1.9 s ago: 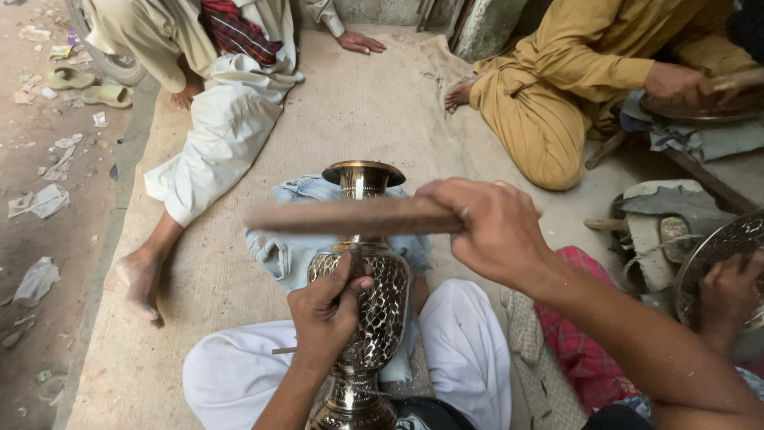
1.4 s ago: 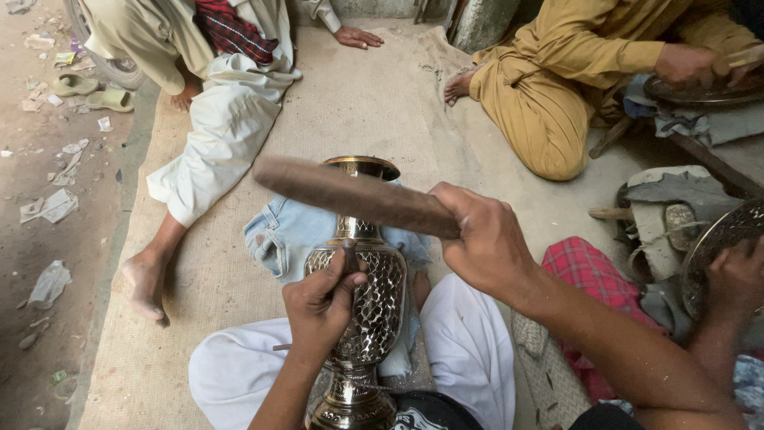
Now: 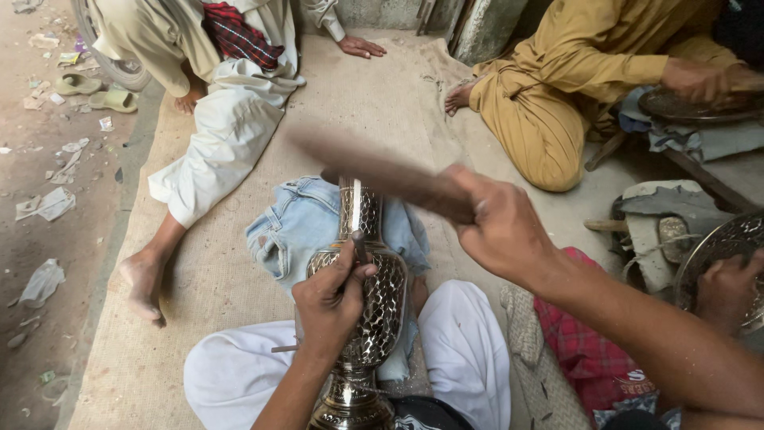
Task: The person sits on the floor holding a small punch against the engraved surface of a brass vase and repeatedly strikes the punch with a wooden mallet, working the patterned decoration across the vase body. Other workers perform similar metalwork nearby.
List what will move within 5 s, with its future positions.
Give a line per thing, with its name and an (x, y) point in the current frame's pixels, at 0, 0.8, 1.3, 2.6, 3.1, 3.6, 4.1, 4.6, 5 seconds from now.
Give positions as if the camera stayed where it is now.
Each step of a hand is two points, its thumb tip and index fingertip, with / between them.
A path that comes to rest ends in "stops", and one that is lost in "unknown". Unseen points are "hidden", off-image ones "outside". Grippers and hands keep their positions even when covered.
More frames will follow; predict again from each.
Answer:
wooden stick mallet: (394, 177) (387, 194) (388, 155) (466, 176) (445, 253) (416, 247) (429, 183) (426, 213) (419, 211)
small metal punch: (357, 252) (366, 250) (363, 249) (281, 220) (294, 241) (373, 254) (380, 257) (391, 256) (395, 254)
left hand: (360, 269)/(354, 236) (366, 267)/(363, 237) (365, 265)/(362, 233) (294, 211)/(276, 186) (313, 264)/(294, 226) (379, 270)/(371, 234) (384, 276)/(374, 241) (386, 277)/(386, 242) (395, 275)/(391, 235)
right hand: (459, 214)/(440, 195) (471, 211)/(435, 182) (446, 211)/(439, 189) (407, 225)/(425, 211) (433, 290)/(450, 272) (445, 279)/(447, 250) (500, 205)/(474, 183) (496, 204)/(474, 191) (500, 195)/(463, 174)

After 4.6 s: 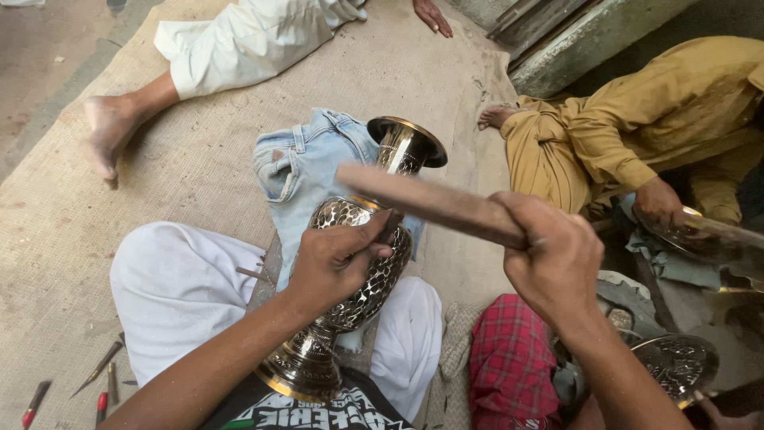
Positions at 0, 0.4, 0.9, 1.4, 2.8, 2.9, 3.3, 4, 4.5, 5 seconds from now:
wooden stick mallet: (439, 207) (431, 202) (435, 190) (512, 147) (510, 199) (507, 216) (536, 174) (537, 201) (478, 277) (419, 278)
small metal punch: (387, 231) (393, 230) (398, 228) (401, 231) (417, 235) (418, 237) (420, 237) (412, 232) (354, 207) (394, 274)
left hand: (370, 248)/(390, 215) (380, 250)/(399, 211) (386, 250)/(401, 217) (394, 252)/(407, 217) (400, 256)/(428, 217) (402, 256)/(430, 219) (394, 256)/(431, 221) (392, 249)/(423, 217) (358, 236)/(363, 194) (362, 283)/(407, 270)
right hand: (507, 231)/(495, 209) (511, 224)/(491, 189) (497, 222)/(483, 199) (500, 230)/(490, 205) (484, 230)/(488, 203) (491, 228)/(491, 202) (493, 232)/(498, 209) (508, 269)/(511, 237) (435, 314)/(455, 302) (402, 323)/(427, 306)

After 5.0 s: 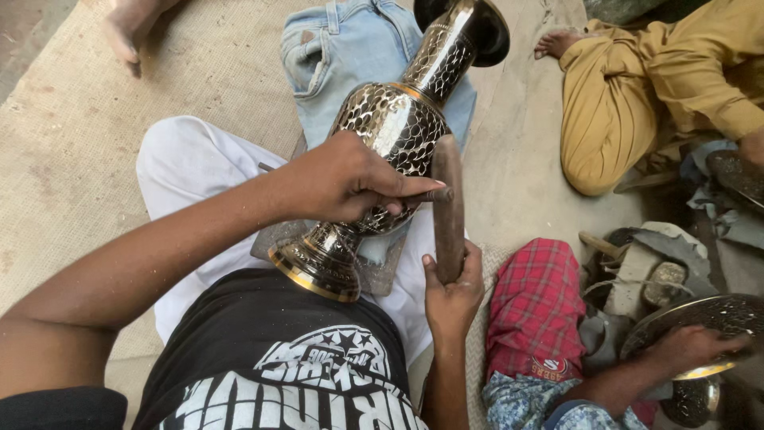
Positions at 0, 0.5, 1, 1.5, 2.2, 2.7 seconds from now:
wooden stick mallet: (448, 213) (458, 195) (500, 200) (566, 197) (440, 232) (429, 225)
small metal punch: (424, 196) (407, 196) (411, 195) (407, 201) (382, 201) (320, 123)
left hand: (389, 203)/(440, 191) (388, 203)/(432, 190) (381, 199)/(410, 195) (372, 199)/(408, 197) (342, 189)/(391, 197) (321, 163)/(333, 125)
right hand: (424, 256)/(452, 241) (479, 235)/(489, 211) (467, 226)/(492, 209) (461, 239)/(491, 219) (458, 282)/(476, 262) (398, 265)/(426, 254)

